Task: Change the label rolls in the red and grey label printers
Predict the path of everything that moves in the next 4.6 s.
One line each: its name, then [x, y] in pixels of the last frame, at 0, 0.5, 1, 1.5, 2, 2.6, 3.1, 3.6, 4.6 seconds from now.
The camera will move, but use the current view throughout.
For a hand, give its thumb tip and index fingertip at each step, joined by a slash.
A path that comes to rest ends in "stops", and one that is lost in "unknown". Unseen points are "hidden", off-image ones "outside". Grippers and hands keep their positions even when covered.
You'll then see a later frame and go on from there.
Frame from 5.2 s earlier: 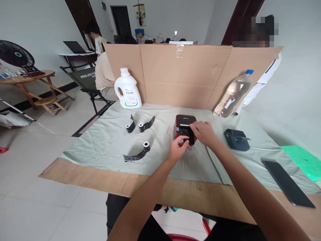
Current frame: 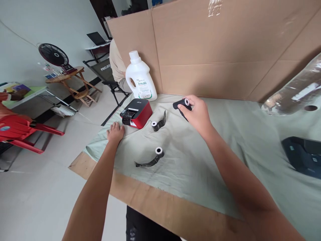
grey label printer: [303, 155] [303, 155] [303, 155] [303, 155] [303, 155] [275, 142] [219, 144] [219, 150] [219, 153]
black label roll with white core: [185, 104] [231, 147] [233, 172] [162, 138] [159, 138] stops
left hand: [122, 125]/[118, 122] [118, 137]/[113, 131] [116, 142]/[114, 138] [118, 142]/[113, 138] [118, 141]/[114, 137] [106, 147]/[101, 140] [210, 157]/[213, 144] [209, 155]/[212, 144] [204, 158]/[213, 148]
right hand: [180, 106]/[181, 104] [228, 147]/[222, 135] [226, 173]/[222, 161] [156, 139]/[154, 136] [288, 170]/[295, 166] [270, 156]/[311, 152] [217, 159]/[241, 151] [211, 163]/[240, 152] [246, 159]/[247, 143]

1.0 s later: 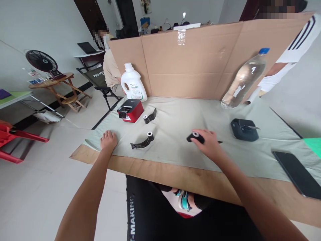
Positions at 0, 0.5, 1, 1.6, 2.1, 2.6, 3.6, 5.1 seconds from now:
grey label printer: [245, 130] [245, 130] [245, 130] [227, 124] [194, 129] [194, 134] stops
black label roll with white core: [196, 137] [151, 126] stops
left hand: [114, 133]/[111, 132] [115, 133]/[110, 131] [115, 133]/[110, 131] [106, 135]/[101, 131] [185, 134]/[188, 127] [185, 134]/[188, 127] [182, 137]/[188, 130] [180, 138]/[189, 131]
right hand: [191, 137]/[190, 132] [148, 126]/[146, 125] [226, 134]/[231, 132] [221, 130]/[240, 124] [190, 136]/[204, 128] [187, 139]/[204, 129] [205, 130]/[207, 123] [203, 131]/[209, 124]

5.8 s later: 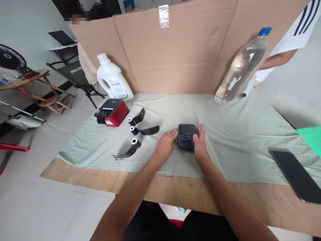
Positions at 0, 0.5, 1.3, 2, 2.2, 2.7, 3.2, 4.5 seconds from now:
left hand: [169, 142]/[179, 132] [169, 143]/[180, 132] [169, 141]/[180, 131] [170, 144]/[179, 129] [170, 143]/[180, 129] [171, 142]/[176, 128] [172, 141]/[177, 127] [181, 127]/[184, 123]

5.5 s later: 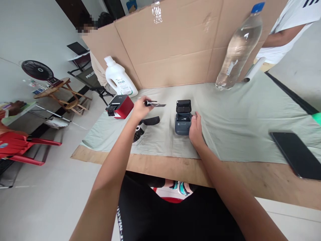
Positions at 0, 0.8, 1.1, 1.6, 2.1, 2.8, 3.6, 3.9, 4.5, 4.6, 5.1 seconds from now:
grey label printer: [183, 120] [184, 120] [185, 121] [184, 121] [194, 115] [194, 115] [194, 115] [194, 115] [176, 115] [176, 114] [173, 119]
black label roll with white core: [145, 122] [145, 122] [145, 122] [136, 118] [155, 117] [168, 117] [184, 119] [185, 120] [186, 121] [186, 120] hidden
thin black label roll: [149, 104] [145, 115] stops
left hand: [154, 106]/[152, 102] [144, 116]/[142, 115] [141, 113]/[139, 114] [139, 119]/[136, 119] [161, 116]/[159, 114] [172, 116]/[171, 109] [187, 117]/[188, 115] [180, 117]/[186, 116] [179, 134]/[189, 134] [179, 134]/[189, 134] [181, 137]/[190, 135]
right hand: [194, 115]/[195, 111] [190, 116]/[192, 112] [191, 116]/[192, 112] [191, 116]/[191, 113] [185, 119]/[186, 106] [182, 132]/[177, 117] [184, 139]/[176, 134] [184, 138]/[176, 135] [192, 101]/[192, 97] [190, 101]/[188, 98] [185, 118]/[184, 116]

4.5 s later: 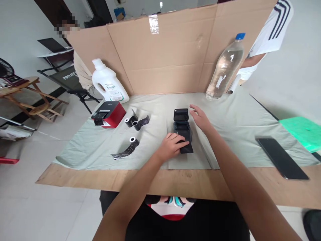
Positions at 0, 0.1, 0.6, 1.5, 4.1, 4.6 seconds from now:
red and black label printer: [110, 114] [110, 114] [110, 114] [110, 114] [154, 103] [177, 117]
grey label printer: [182, 127] [181, 126] [177, 130] [182, 130] [229, 118] [229, 118]
left hand: [178, 144]/[188, 143] [178, 144]/[188, 144] [179, 147]/[189, 144] [183, 149]/[194, 145] [141, 111]/[145, 118] [168, 120]/[167, 115]
right hand: [190, 111]/[188, 106] [187, 110]/[184, 107] [184, 127]/[182, 125] [178, 128]/[188, 118] [170, 104]/[169, 93] [187, 117]/[184, 109]

